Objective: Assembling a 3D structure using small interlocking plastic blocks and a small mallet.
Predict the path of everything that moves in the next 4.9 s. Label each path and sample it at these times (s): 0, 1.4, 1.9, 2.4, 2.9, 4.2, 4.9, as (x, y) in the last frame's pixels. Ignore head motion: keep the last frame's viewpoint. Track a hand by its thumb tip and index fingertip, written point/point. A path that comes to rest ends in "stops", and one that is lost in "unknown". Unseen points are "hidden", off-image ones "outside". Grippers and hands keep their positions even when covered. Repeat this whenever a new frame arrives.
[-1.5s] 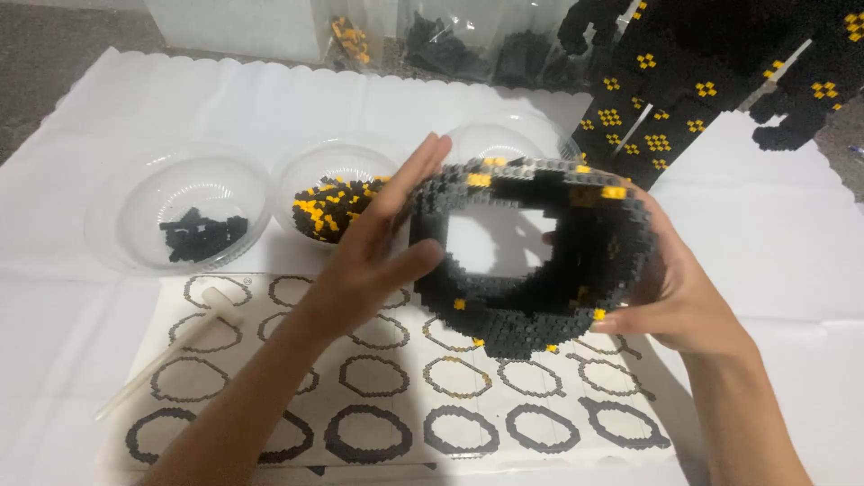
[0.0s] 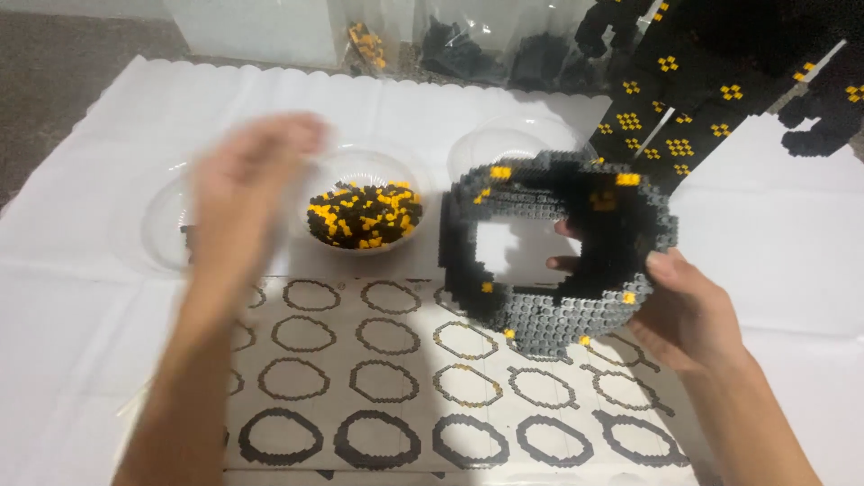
black and yellow ring-shaped block structure: (556, 254) (457, 330) (447, 332) (448, 309) (441, 321) (456, 300) (481, 313)
small black block: hidden hidden hidden (538, 164) hidden (569, 261) (584, 349)
left hand: (310, 146)/(314, 131) (434, 273)/(454, 234) (429, 268)/(451, 232) (426, 243)/(436, 217) (456, 244)/(447, 202) (526, 369)/(482, 346) (557, 419)/(544, 332)
right hand: (650, 261)/(581, 219) (523, 187)/(511, 178) (534, 186)/(519, 175) (540, 168)/(530, 158) (458, 240)/(442, 172) (583, 269)/(578, 238) (582, 370)/(607, 349)

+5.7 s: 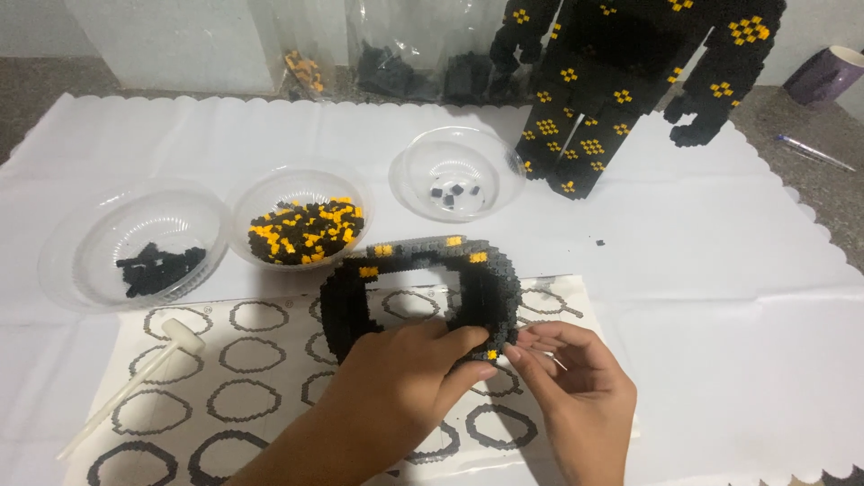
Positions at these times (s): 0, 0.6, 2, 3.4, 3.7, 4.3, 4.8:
black and yellow ring-shaped block structure: (420, 317) (421, 318) (427, 325) (426, 337) stops
left hand: (489, 372)/(479, 343) (486, 369)/(479, 346) (495, 356)/(493, 355) (512, 339)/(514, 361) (510, 339)/(513, 358) (515, 338)/(510, 362) (515, 345)/(509, 353)
right hand: (512, 352)/(530, 333) (516, 350)/(533, 335) (539, 257)/(463, 270) (526, 269)/(475, 258) (525, 266)/(469, 262) (524, 266)/(475, 258) (528, 269)/(478, 261)

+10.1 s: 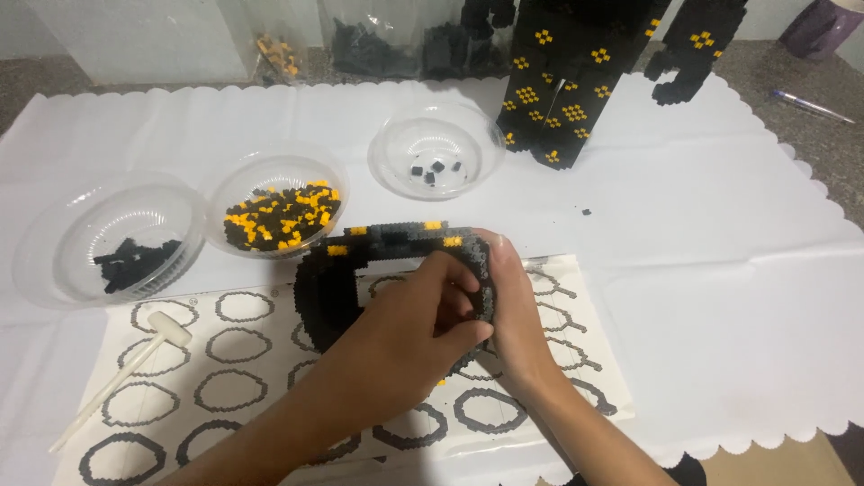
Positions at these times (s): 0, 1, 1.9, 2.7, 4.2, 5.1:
black and yellow ring-shaped block structure: (394, 306) (395, 310) (400, 253) stops
left hand: (484, 327)/(475, 307) (292, 245)/(286, 214) (290, 208)/(348, 181) (334, 241)/(342, 182) (332, 260)/(340, 188) (335, 253)/(342, 192)
right hand: (496, 236)/(447, 247) (495, 240)/(446, 228) (483, 209)/(448, 183) (471, 236)/(446, 190) (438, 341)/(441, 191) (438, 336)/(447, 189)

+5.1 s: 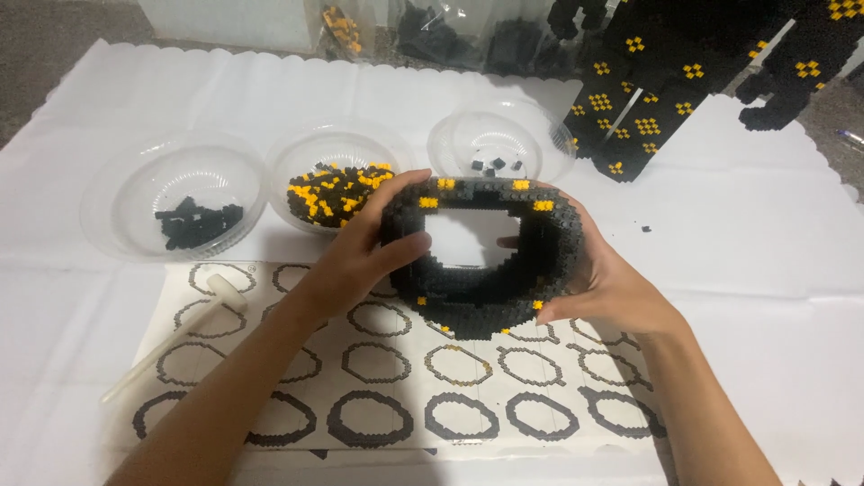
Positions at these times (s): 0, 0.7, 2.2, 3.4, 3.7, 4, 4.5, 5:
left hand: (425, 243)/(426, 181) (333, 148)/(350, 144) (536, 92)/(546, 44) (467, 172)/(475, 187) (509, 211)/(526, 231) (517, 231)/(530, 232) (362, 305)/(411, 274) (397, 370)/(420, 308)
right hand: (517, 340)/(533, 191) (531, 311)/(541, 184) (543, 302)/(539, 192) (554, 300)/(541, 213) (545, 301)/(528, 205) (545, 303)/(537, 199) (552, 309)/(535, 192) (544, 311)/(533, 197)

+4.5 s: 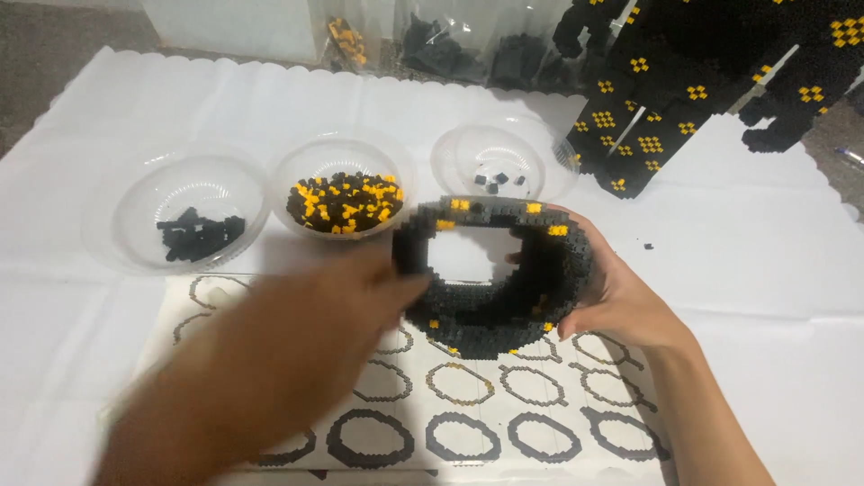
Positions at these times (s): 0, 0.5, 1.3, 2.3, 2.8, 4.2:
left hand: (368, 324)/(418, 291) (402, 389)/(427, 327) (431, 404)/(460, 325) (402, 385)/(410, 315) (399, 374)/(417, 307) (565, 288)/(567, 287)
right hand: (561, 330)/(543, 208) (552, 331)/(540, 213) (551, 338)/(543, 213) (558, 333)/(545, 216) (555, 335)/(542, 212) (549, 352)/(546, 207)

